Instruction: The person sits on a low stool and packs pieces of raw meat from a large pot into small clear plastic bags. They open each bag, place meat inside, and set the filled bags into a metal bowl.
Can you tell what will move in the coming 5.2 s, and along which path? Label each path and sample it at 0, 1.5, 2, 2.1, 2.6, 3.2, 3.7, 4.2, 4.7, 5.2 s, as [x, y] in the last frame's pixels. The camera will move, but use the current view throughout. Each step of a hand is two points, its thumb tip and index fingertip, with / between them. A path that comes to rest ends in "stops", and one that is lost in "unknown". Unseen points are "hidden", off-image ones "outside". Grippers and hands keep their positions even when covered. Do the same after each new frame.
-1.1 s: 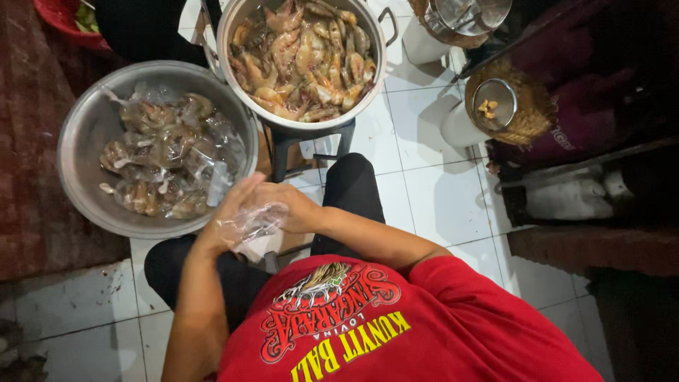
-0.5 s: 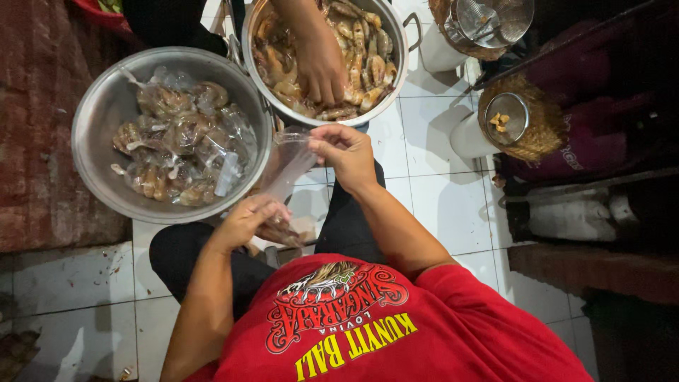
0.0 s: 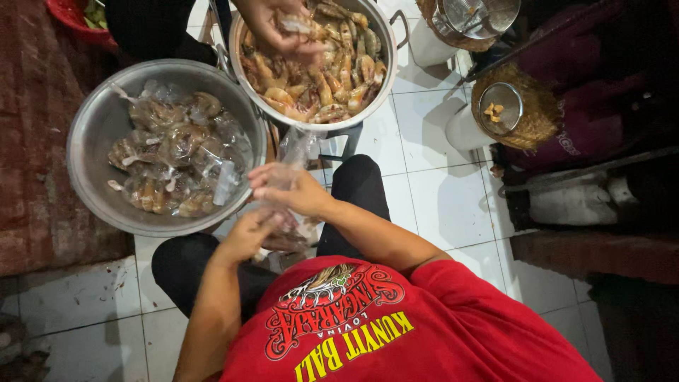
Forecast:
small clear plastic bag filled with raw meat: [286, 218] [282, 224] [301, 220] [289, 231] [273, 207] [276, 198] [279, 195] [272, 201] [272, 212] [277, 204]
left hand: [276, 215]/[287, 215] [254, 190]/[256, 176] [283, 224]/[292, 212] [283, 218]/[288, 205] [269, 198]/[264, 195] [284, 210]/[280, 188] [274, 206]/[269, 192] [272, 203]/[265, 193] [267, 207]/[260, 195] [276, 204]/[273, 189]
right hand: [262, 193]/[255, 178] [273, 212]/[263, 219] [286, 197]/[278, 196] [283, 196]/[279, 194] [276, 200]/[270, 198] [277, 192]/[274, 181] [283, 187]/[290, 178] [275, 198]/[279, 187] [274, 210]/[264, 201] [277, 201]/[273, 192]

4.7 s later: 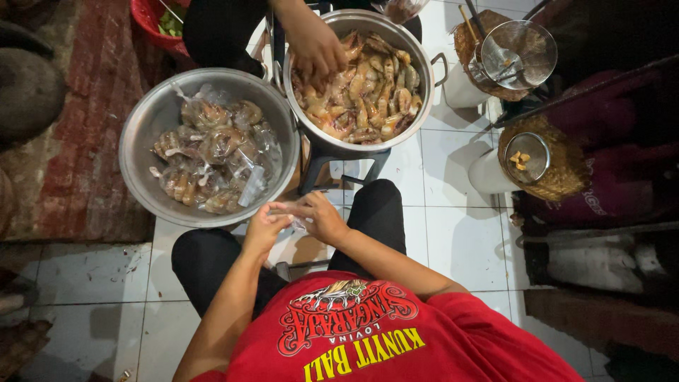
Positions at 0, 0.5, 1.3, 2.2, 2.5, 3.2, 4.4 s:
small clear plastic bag filled with raw meat: [294, 223] [301, 216] hidden hidden [166, 123] stops
bunch of empty clear plastic bags: [257, 176] [257, 176] [257, 176] [257, 176] [257, 176] [250, 161] [248, 160]
left hand: [290, 218]/[286, 206] [302, 214]/[301, 200] unknown
right hand: [298, 220]/[292, 210] [303, 212]/[301, 203] [322, 206]/[321, 197] [283, 153]/[281, 142] [257, 146]/[260, 141] [258, 150]/[268, 152] [313, 170]/[318, 159]

